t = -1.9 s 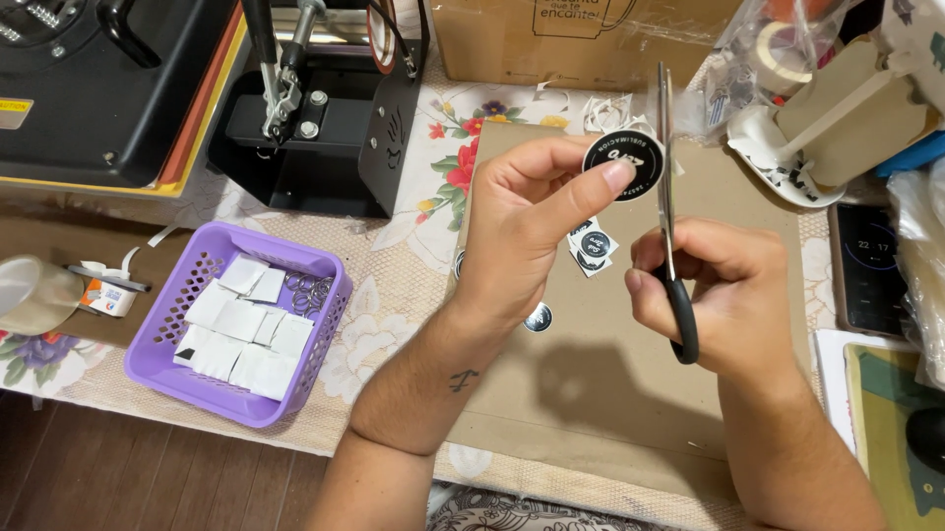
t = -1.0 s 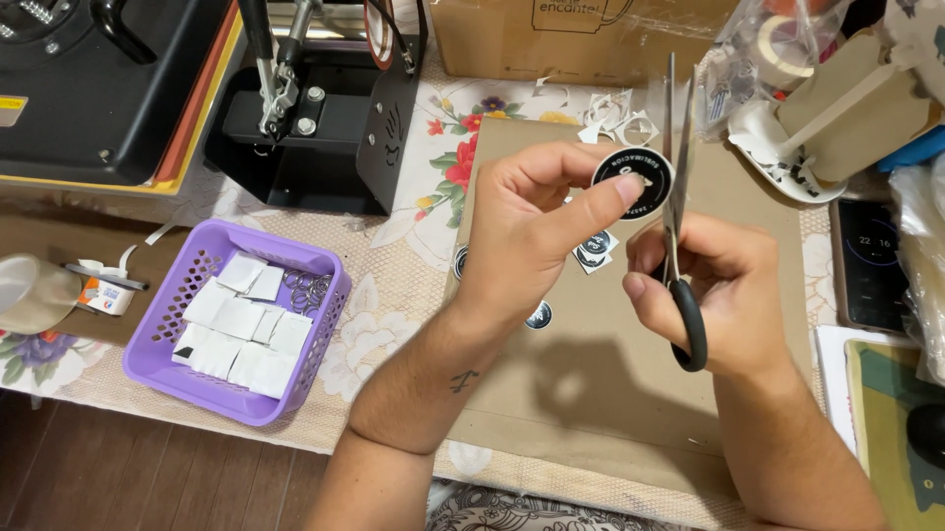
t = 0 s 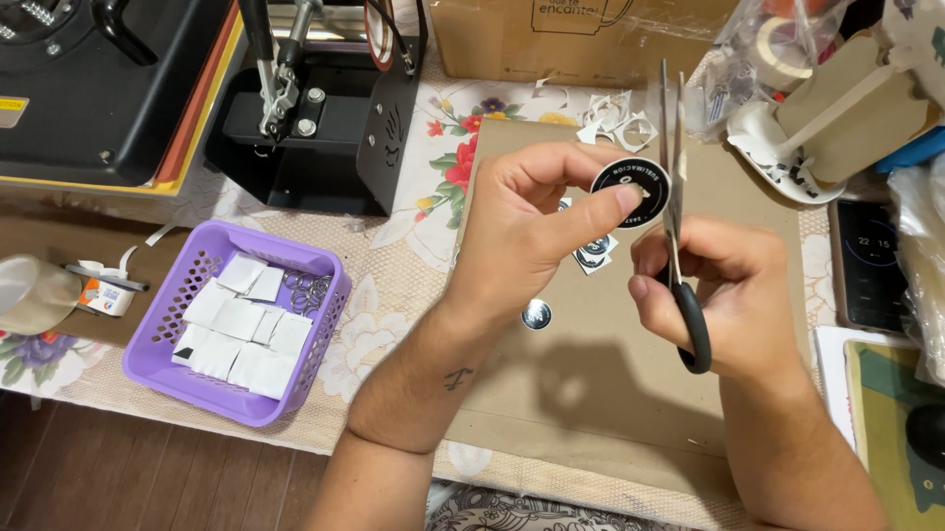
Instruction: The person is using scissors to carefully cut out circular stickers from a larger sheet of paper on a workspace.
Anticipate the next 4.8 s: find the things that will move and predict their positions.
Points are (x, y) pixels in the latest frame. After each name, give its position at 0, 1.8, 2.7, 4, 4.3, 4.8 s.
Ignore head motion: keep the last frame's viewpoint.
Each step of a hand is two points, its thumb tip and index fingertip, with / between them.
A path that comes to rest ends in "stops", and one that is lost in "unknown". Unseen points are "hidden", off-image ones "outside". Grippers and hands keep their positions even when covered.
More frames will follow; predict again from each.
black-handled scissors: (673, 243) outside (633, 218) (625, 191) (597, 217) (636, 195)
round black sticker: (631, 193) (652, 49) (586, 251) hidden (472, 261) (472, 261)
round black sticker: (595, 245) (595, 245) (595, 245) (595, 245) (589, 239) (607, 217)
left hand: (635, 193)/(633, 195) (640, 75)/(647, 52) (556, 263)/(579, 245) (535, 249)/(541, 243) (577, 260)/(574, 228) (597, 229)/(591, 211)
right hand: (635, 280)/(650, 281) outside (605, 258)/(618, 254) (616, 231)/(625, 219) (622, 246)/(607, 231) (620, 229)/(629, 218)

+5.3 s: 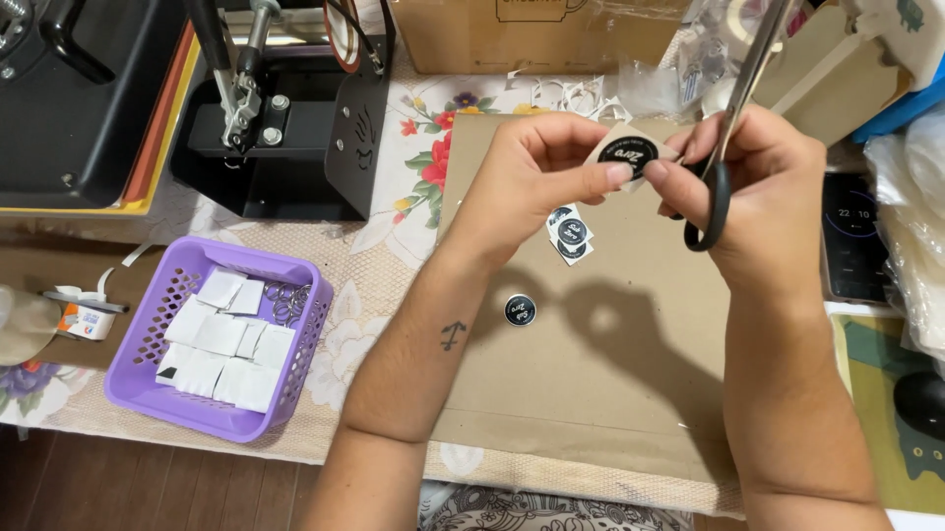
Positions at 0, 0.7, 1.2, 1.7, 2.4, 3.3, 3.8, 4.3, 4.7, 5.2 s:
black-handled scissors: (722, 145) (707, 210) (640, 238) (639, 239) (635, 238) stops
round black sticker: (629, 158) (637, 175) (607, 181) (606, 181) (602, 175) (587, 168) (586, 174) (598, 180) (593, 179) (585, 176)
left hand: (629, 172)/(631, 154) (634, 181)/(640, 179) (603, 179)/(606, 195) (604, 181)/(604, 198) (596, 174)/(597, 180) (582, 165)/(584, 163) (582, 169)/(581, 164) (593, 175)/(599, 175) (591, 174)/(589, 177) (582, 170)/(582, 164)
right hand: (649, 167)/(695, 166) (620, 240)/(678, 227) (581, 266)/(611, 269) (584, 266)/(611, 269) (589, 264)/(610, 272) (585, 268)/(611, 276) stops

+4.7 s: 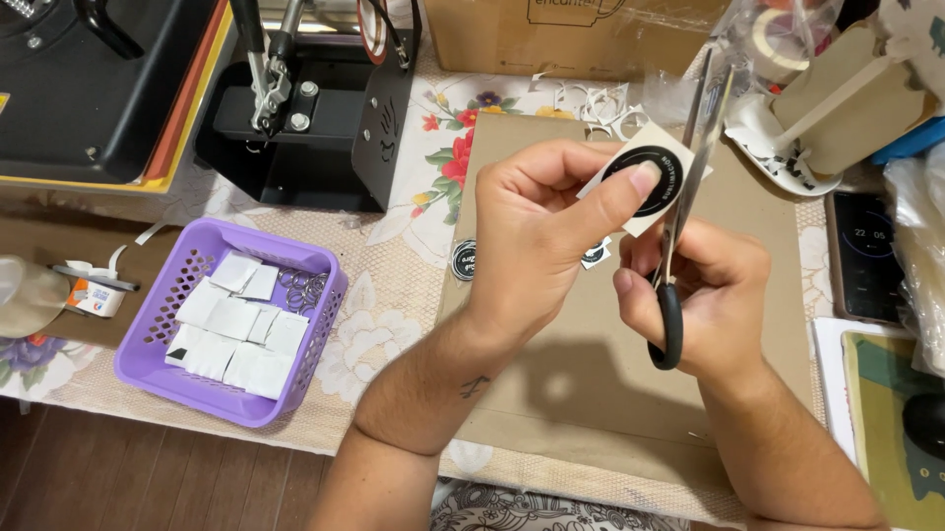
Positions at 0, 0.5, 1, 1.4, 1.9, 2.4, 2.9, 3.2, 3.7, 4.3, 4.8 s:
round black sticker: (642, 181) (635, 178) (624, 171) (625, 173) (642, 188) (643, 188) (642, 189) (638, 188) (626, 183) (614, 176) (636, 205)
left hand: (642, 175)/(639, 179) (635, 172)/(634, 166) (625, 161)/(623, 165) (629, 160)/(626, 161) (649, 180)/(656, 179) (649, 180)/(654, 181) (645, 182)/(650, 168) (643, 180)/(643, 168) (636, 173)/(629, 172) (624, 162)/(619, 168) (651, 193)/(651, 189)

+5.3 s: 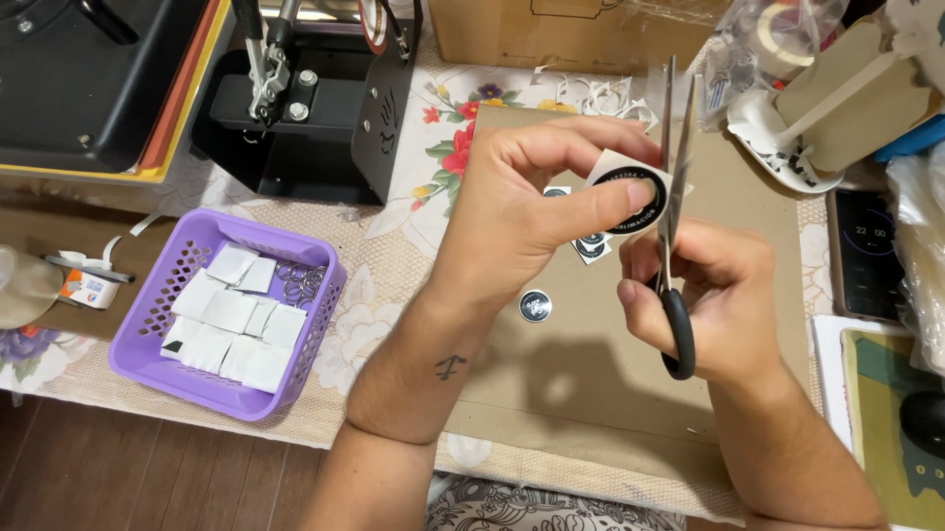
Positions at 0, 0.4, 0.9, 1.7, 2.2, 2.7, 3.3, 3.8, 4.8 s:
black-handled scissors: (666, 248) (661, 251) (689, 236) (697, 241) (691, 244) (688, 248) (696, 239) (693, 242) (678, 255)
round black sticker: (628, 199) (614, 206) (668, 171) (671, 194) (662, 193) (652, 193) (661, 177) (663, 194) (632, 206)
left hand: (650, 190)/(633, 199) (637, 196)/(618, 202) (684, 183)/(668, 209) (693, 193)/(679, 222) (682, 195)/(677, 207) (674, 199)/(673, 197) (681, 182)/(689, 146) (683, 190)/(676, 216) (653, 211)/(635, 220)
right hand: (623, 284)/(648, 287) (629, 293)/(647, 301) (630, 265)/(659, 277) (641, 268)/(666, 276) (639, 275)/(660, 281) (641, 283)/(662, 284) (644, 277)/(664, 277) (635, 274)/(665, 280) (635, 292)/(652, 295)

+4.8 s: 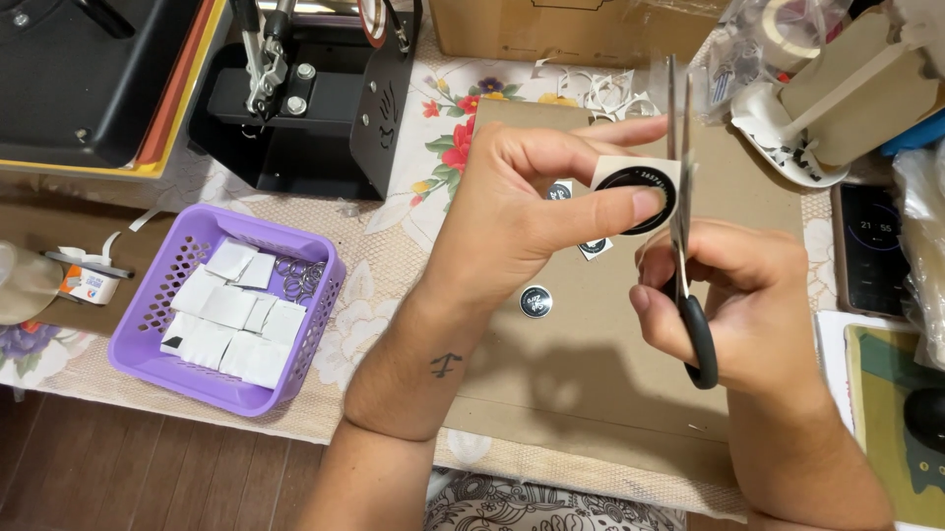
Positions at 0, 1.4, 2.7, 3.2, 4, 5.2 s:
black-handled scissors: (681, 251) (698, 235) (692, 235) (690, 239) (688, 249) (689, 233)
round black sticker: (635, 201) (673, 185) (664, 180) (656, 184) (637, 195) (661, 174)
left hand: (656, 206)/(637, 215) (687, 185)/(686, 179) (675, 177)/(676, 179) (668, 184)/(669, 177) (652, 196)/(637, 192) (673, 175)/(673, 179)
right hand: (637, 289)/(654, 292) (637, 261)/(661, 264) (635, 264)/(657, 270) (639, 274)/(660, 276) (649, 289)/(669, 296) (631, 262)/(653, 267)

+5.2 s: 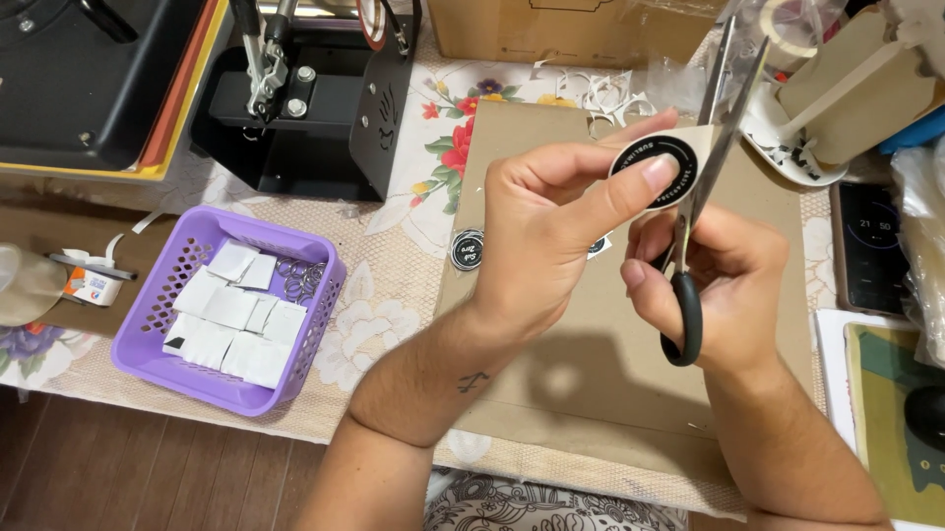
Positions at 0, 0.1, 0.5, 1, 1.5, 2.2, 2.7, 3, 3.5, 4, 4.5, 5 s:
black-handled scissors: (684, 232) (685, 232) (684, 230) (679, 234) (679, 241) (688, 235) (690, 235) (687, 239) (684, 244) (682, 242) (702, 226) (703, 230)
round black sticker: (653, 173) (654, 173) (653, 172) (640, 172) (633, 176) (659, 181) (658, 183) (650, 184) (636, 188) (629, 188) (667, 172) (669, 185)
left hand: (665, 173)/(664, 177) (666, 170)/(664, 176) (664, 172)/(666, 175) (651, 173)/(650, 175) (646, 180)/(648, 165) (668, 177)/(673, 178) (670, 183)/(675, 180) (665, 182)/(669, 182) (653, 189)/(649, 179) (645, 188)/(635, 185) (674, 185)/(675, 183) (677, 196)/(680, 199)
right hand: (627, 261)/(649, 265) (624, 259)/(647, 266) (629, 258)/(651, 265) (633, 274)/(650, 273) (637, 283)/(654, 282) (636, 263)/(655, 272) (640, 268)/(660, 274) (640, 275)/(659, 276) (641, 283)/(658, 282) (648, 285)/(662, 286) (646, 261)/(668, 266) (648, 261)/(671, 270)

